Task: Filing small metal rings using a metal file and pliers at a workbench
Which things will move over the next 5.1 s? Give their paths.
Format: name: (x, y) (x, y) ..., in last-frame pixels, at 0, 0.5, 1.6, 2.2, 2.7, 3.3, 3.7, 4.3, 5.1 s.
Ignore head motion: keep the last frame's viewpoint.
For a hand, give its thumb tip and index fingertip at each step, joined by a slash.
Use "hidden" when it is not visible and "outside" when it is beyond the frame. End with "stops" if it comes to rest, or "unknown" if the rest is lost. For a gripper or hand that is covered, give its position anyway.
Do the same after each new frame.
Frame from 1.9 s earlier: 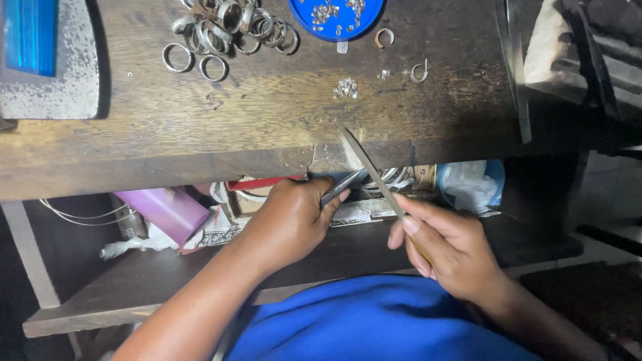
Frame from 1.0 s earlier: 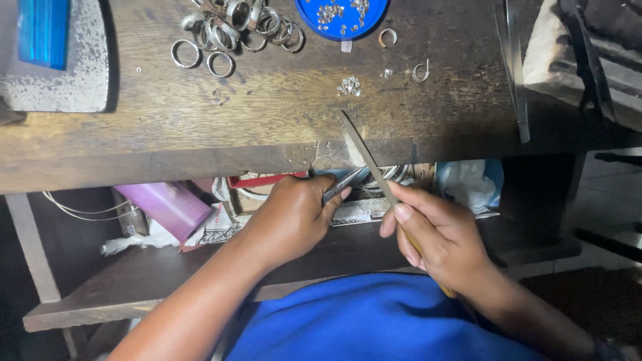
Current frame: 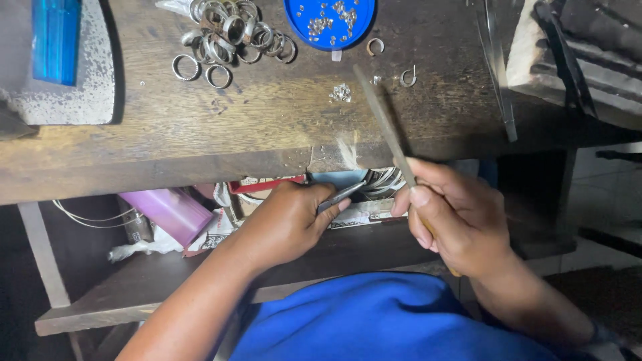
metal file with wooden handle: (397, 152) (371, 173) (387, 158) (378, 189) (370, 165) (370, 164) (396, 183) (391, 205) (375, 182)
needle-nose pliers: (337, 199) (341, 219) (334, 198) (332, 189) (340, 214) (339, 216) (329, 187) (331, 189) (344, 222)
left hand: (347, 206)/(322, 217) (351, 230)/(334, 229) (342, 208)/(325, 215) (342, 196)/(323, 209) (351, 225)/(335, 226) (352, 227)/(332, 225) (338, 194)/(320, 203) (340, 195)/(324, 202) (355, 232)/(342, 230)
right hand: (419, 194)/(406, 157) (378, 213)/(378, 175) (390, 208)/(395, 163) (393, 205)/(375, 178) (375, 208)/(376, 164) (373, 206)/(377, 164) (409, 216)/(401, 177) (410, 224)/(391, 197) (383, 219)/(382, 174)

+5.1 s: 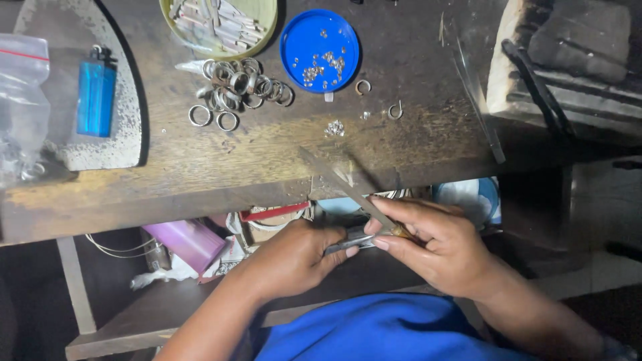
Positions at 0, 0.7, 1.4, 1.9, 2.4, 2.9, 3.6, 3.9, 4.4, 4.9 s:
metal file with wooden handle: (369, 208) (375, 87) (363, 69) (392, 110) (402, 120) (403, 109) (405, 114) (398, 158) (435, 139) (380, 191)
needle-nose pliers: (344, 246) (342, 240) (343, 241) (339, 236) (300, 160) (289, 151) (295, 177) (355, 227) (360, 242) (354, 255)
left hand: (355, 254)/(343, 253) (354, 248)/(329, 257) (356, 249)/(331, 255) (357, 248)/(329, 258) (328, 173)/(321, 198) (327, 162)/(305, 195) (334, 188)/(314, 207) (379, 246)/(363, 248) (382, 262)/(363, 272) (381, 278)/(380, 264)
right hand: (379, 241)/(375, 200) (368, 141)/(380, 82) (350, 117)/(368, 54) (385, 153)/(383, 108) (397, 154)/(388, 105) (401, 141)/(384, 97) (400, 143)/(385, 98) (386, 214)/(371, 183) (405, 171)/(413, 188) (354, 231)/(349, 223)

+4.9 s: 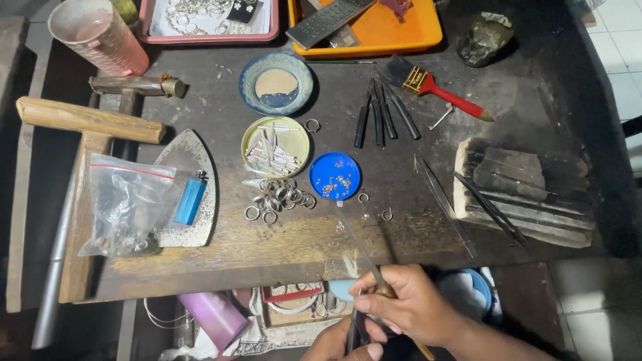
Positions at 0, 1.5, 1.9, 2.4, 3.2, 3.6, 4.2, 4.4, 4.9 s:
metal file with wooden handle: (375, 271) (351, 216) (386, 219) (364, 228) (407, 214) (413, 216) (410, 220) stops
needle-nose pliers: (356, 327) (357, 323) (359, 325) (358, 325) (331, 309) (339, 304) (350, 292) stops
left hand: (379, 347)/(379, 337) (368, 334)/(370, 325) (369, 335)/(372, 326) (368, 337)/(372, 326) (346, 325)/(355, 321) (349, 313)/(350, 302) (347, 309)/(343, 289) (336, 312)/(337, 281) (334, 311)/(331, 281)
right hand: (355, 302)/(352, 297) (371, 224)/(373, 223) (397, 228)/(389, 229) (373, 239)/(379, 238) (387, 255)/(391, 250) (385, 248)/(391, 235) (380, 256)/(387, 239) stops

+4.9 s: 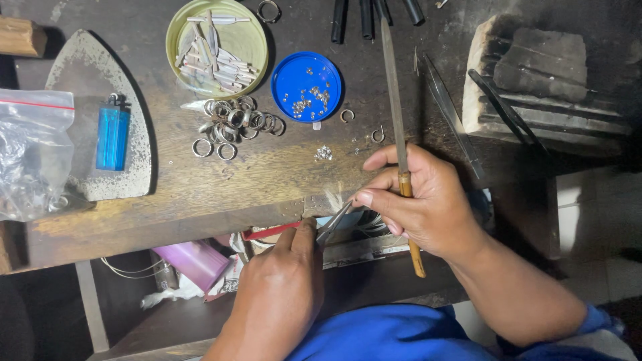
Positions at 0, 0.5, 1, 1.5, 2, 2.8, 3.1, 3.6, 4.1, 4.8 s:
metal file with wooden handle: (401, 145) (399, 152) (395, 159) (404, 157) (409, 160) (429, 174) (422, 177) (408, 182) (396, 162) (399, 251)
needle-nose pliers: (328, 229) (331, 227) (328, 226) (331, 229) (331, 235) (339, 247) (339, 246) (334, 257) (321, 242) (328, 236)
left hand: (313, 252)/(308, 219) (305, 256)/(306, 221) (301, 255)/(304, 221) (305, 262)/(305, 252) (329, 254)/(313, 247) (340, 269)/(330, 259) (339, 268)/(329, 260) (349, 265)/(330, 276) (332, 248)/(314, 262) (334, 240)/(321, 250)
right hand: (360, 194)/(369, 169) (360, 198)/(367, 171) (358, 204)/(365, 178) (363, 204)/(370, 178) (368, 216)/(369, 190) (372, 230)/(378, 201) (371, 232)/(376, 198) (368, 233)/(368, 206) (382, 201)/(374, 178) (418, 267)/(398, 242)

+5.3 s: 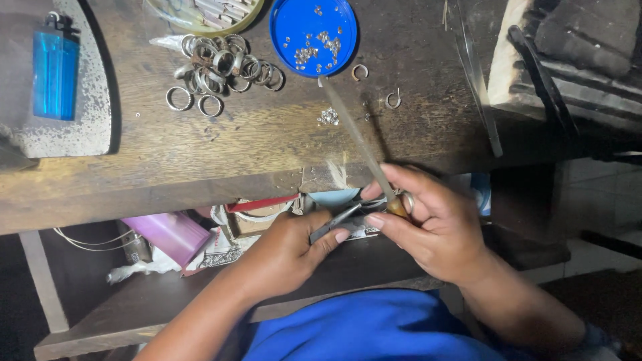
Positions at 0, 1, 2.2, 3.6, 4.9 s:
metal file with wooden handle: (378, 173) (377, 165) (391, 223) (404, 217) (381, 207)
needle-nose pliers: (332, 225) (335, 234) (324, 213) stops
left hand: (344, 234)/(327, 248) (345, 245)/(333, 244) (331, 218)/(313, 232) (329, 213)/(316, 233) (329, 206)/(317, 229)
right hand: (373, 223)/(385, 167) (375, 219)/(387, 164) (411, 243)/(394, 215) (423, 230)/(403, 207) (399, 221)/(379, 201)

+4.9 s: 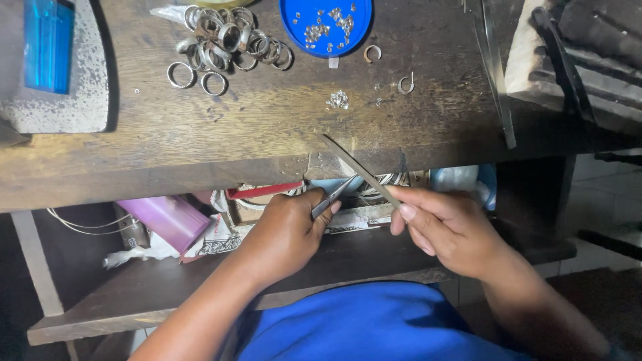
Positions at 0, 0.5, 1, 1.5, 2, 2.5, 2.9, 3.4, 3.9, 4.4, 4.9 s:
metal file with wooden handle: (389, 197) (386, 199) (392, 155) (376, 165) (383, 160) (381, 157) (382, 155) (391, 153) (390, 219) (376, 201) (373, 193)
needle-nose pliers: (328, 201) (327, 202) (331, 210) (337, 227) (338, 227) (337, 223) (338, 222) (326, 206) stops
left hand: (335, 194)/(321, 217) (334, 196)/(321, 219) (341, 217)/(321, 232) (353, 236)/(333, 243) (351, 239)/(336, 240) (347, 234)/(329, 238) (347, 233)/(331, 237) (334, 214)/(320, 226) stops
right hand: (407, 211)/(387, 191) (404, 215)/(383, 192) (397, 207)/(408, 157) (374, 214)/(388, 169) (380, 213)/(396, 166) (379, 210)/(390, 159) (379, 208)/(395, 158) (394, 199)/(401, 153) (406, 239)/(391, 207) (391, 223)/(379, 191) (388, 214)/(373, 184)

